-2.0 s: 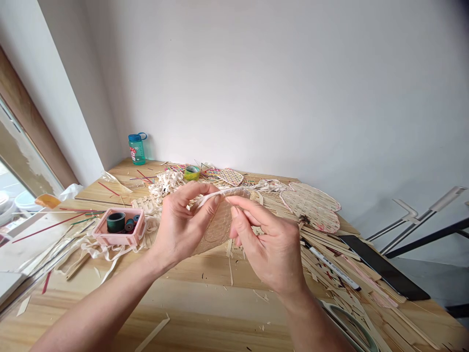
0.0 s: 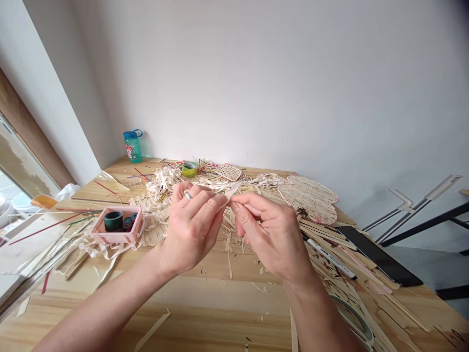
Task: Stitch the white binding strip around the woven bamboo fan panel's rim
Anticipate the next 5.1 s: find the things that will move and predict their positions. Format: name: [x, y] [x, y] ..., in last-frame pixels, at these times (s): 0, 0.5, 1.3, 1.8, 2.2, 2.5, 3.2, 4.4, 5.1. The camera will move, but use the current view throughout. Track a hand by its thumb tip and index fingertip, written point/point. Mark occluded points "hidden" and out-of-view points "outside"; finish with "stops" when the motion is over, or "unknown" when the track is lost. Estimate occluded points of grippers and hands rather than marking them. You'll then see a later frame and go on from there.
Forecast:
woven bamboo fan panel: [224, 198] [226, 212] [229, 232] [234, 247] [228, 248] [229, 249] [224, 246] [222, 251] [223, 252]
white binding strip: hidden hidden [173, 263] [176, 275] [167, 262] [168, 262] [163, 260] [160, 263] [159, 265]
sewing needle with thread: [229, 198] [229, 205] [229, 215] [238, 183] hidden hidden hidden [219, 210] hidden
left hand: [221, 204]/[231, 205] [219, 200]/[225, 204] [228, 219]/[230, 221] [235, 223]/[233, 227] [229, 213]/[225, 213] [230, 211]/[225, 208] [228, 206]/[223, 201] [209, 204]/[223, 207] [228, 197]/[222, 208]
right hand: [233, 205]/[228, 218] [233, 206]/[231, 217] [229, 212]/[226, 218] [240, 180]/[243, 187] [248, 182]/[268, 188] [251, 177]/[269, 186] [236, 194]/[247, 164] [224, 212]/[222, 203] [224, 212]/[220, 209]

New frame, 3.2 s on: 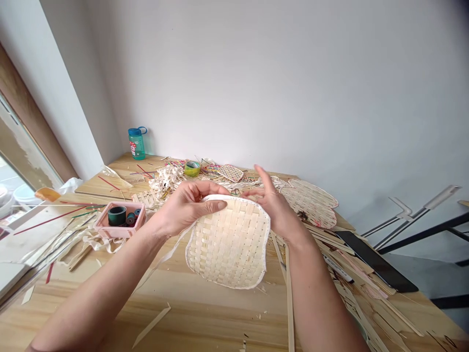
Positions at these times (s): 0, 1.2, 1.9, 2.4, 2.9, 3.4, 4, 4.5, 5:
woven bamboo fan panel: [229, 242] [227, 247] [228, 248] [229, 248] [229, 249] [230, 246] [234, 249] [237, 255] [236, 258]
left hand: [234, 204]/[228, 199] [216, 201]/[229, 205] [235, 196]/[228, 206] [239, 204]/[233, 203] [238, 208]/[229, 207] [239, 208]/[232, 205] [237, 205]/[230, 206] [237, 208]/[233, 209] [231, 201]/[227, 200]
right hand: [240, 194]/[252, 165] [229, 210]/[228, 201] [230, 210]/[226, 207] [231, 209]/[235, 204] [230, 208]/[234, 206] [233, 207]/[238, 207] [247, 218]/[225, 205] [258, 191]/[264, 205] [283, 179]/[288, 184]

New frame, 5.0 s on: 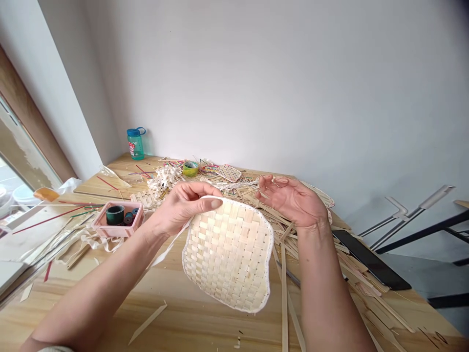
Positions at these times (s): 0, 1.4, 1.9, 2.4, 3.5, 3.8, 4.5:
woven bamboo fan panel: [229, 254] [228, 257] [230, 265] [234, 274] [231, 275] [230, 272] [215, 232]
white binding strip: [163, 256] [168, 257] [170, 257] [172, 260] [172, 261] [172, 259] [162, 251]
left hand: [224, 200]/[221, 199] [231, 210]/[230, 210] [233, 215]/[232, 214] [235, 218]/[236, 217] [237, 218]/[238, 219] [237, 218]/[235, 219] [230, 194]/[224, 203]
right hand: [278, 179]/[282, 183] [242, 213]/[234, 211] [244, 219]/[237, 217] [243, 217]/[235, 217] [238, 216]/[237, 225] [238, 213]/[241, 219] [249, 191]/[246, 189]

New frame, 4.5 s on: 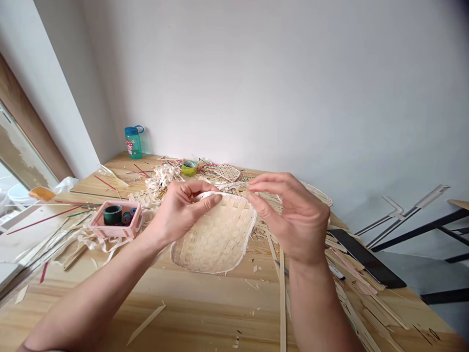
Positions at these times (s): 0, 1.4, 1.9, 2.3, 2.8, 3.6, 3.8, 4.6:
woven bamboo fan panel: [214, 233] [207, 219] [211, 225] [211, 226] [211, 224] [211, 225] [211, 224] [212, 199]
white binding strip: [160, 253] [194, 187] [201, 194] [200, 195] [201, 196] [200, 195] [200, 197] [207, 202]
left hand: [229, 195]/[223, 203] [216, 185]/[211, 187] [224, 191]/[220, 194] [224, 191]/[220, 195] [224, 192]/[221, 195] [222, 191]/[220, 193] [222, 192]/[221, 195] [220, 197]/[221, 199]

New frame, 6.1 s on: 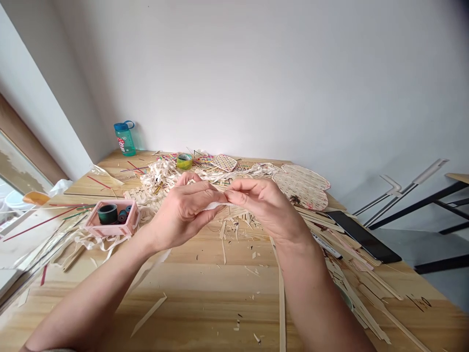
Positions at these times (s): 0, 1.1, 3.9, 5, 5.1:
woven bamboo fan panel: [213, 205] [211, 238] [192, 217] [197, 220] [198, 221]
white binding strip: [163, 257] [132, 266] [125, 308] [174, 197] [176, 199]
scissors with pale green and white handles: [344, 297] hidden [279, 308] [226, 267] [228, 270]
left hand: [223, 207]/[233, 209] [214, 188]/[210, 190] [182, 180]/[182, 183] [179, 195]/[182, 196] [180, 198]/[184, 197]
right hand: [223, 192]/[225, 204] [248, 164]/[249, 171] outside/[243, 304] [230, 259]/[206, 285] [234, 261]/[206, 286]

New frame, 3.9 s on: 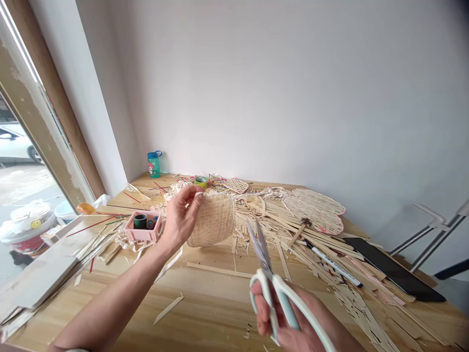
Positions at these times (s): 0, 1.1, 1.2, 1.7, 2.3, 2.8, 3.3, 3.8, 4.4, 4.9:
woven bamboo fan panel: [211, 220] [215, 222] [215, 223] [218, 225] [217, 222] [215, 217] [211, 218] [212, 212] [210, 215] [225, 234]
white binding strip: [173, 260] [202, 201] [203, 202] [206, 208] [205, 210] [205, 212] [179, 259] stops
scissors with pale green and white handles: [271, 280] [233, 242] [235, 243] [239, 242] [238, 244] [237, 246] [235, 246] [233, 244] [289, 277] [294, 285]
left hand: [205, 193]/[204, 196] [203, 203]/[204, 204] [203, 205]/[206, 205] [204, 212]/[208, 211] [203, 215]/[207, 213] [204, 215]/[209, 214] [192, 210]/[192, 206] [210, 222]/[214, 214] [203, 209]/[201, 214] [216, 216]/[208, 215]
right hand: [268, 318]/[249, 289] [237, 244]/[220, 266] [239, 245]/[221, 266] [242, 243]/[220, 262] [241, 243]/[223, 268] [239, 241]/[232, 276] [235, 246]/[230, 268] [232, 246]/[227, 268] [293, 284]/[293, 284] [274, 241]/[270, 227]

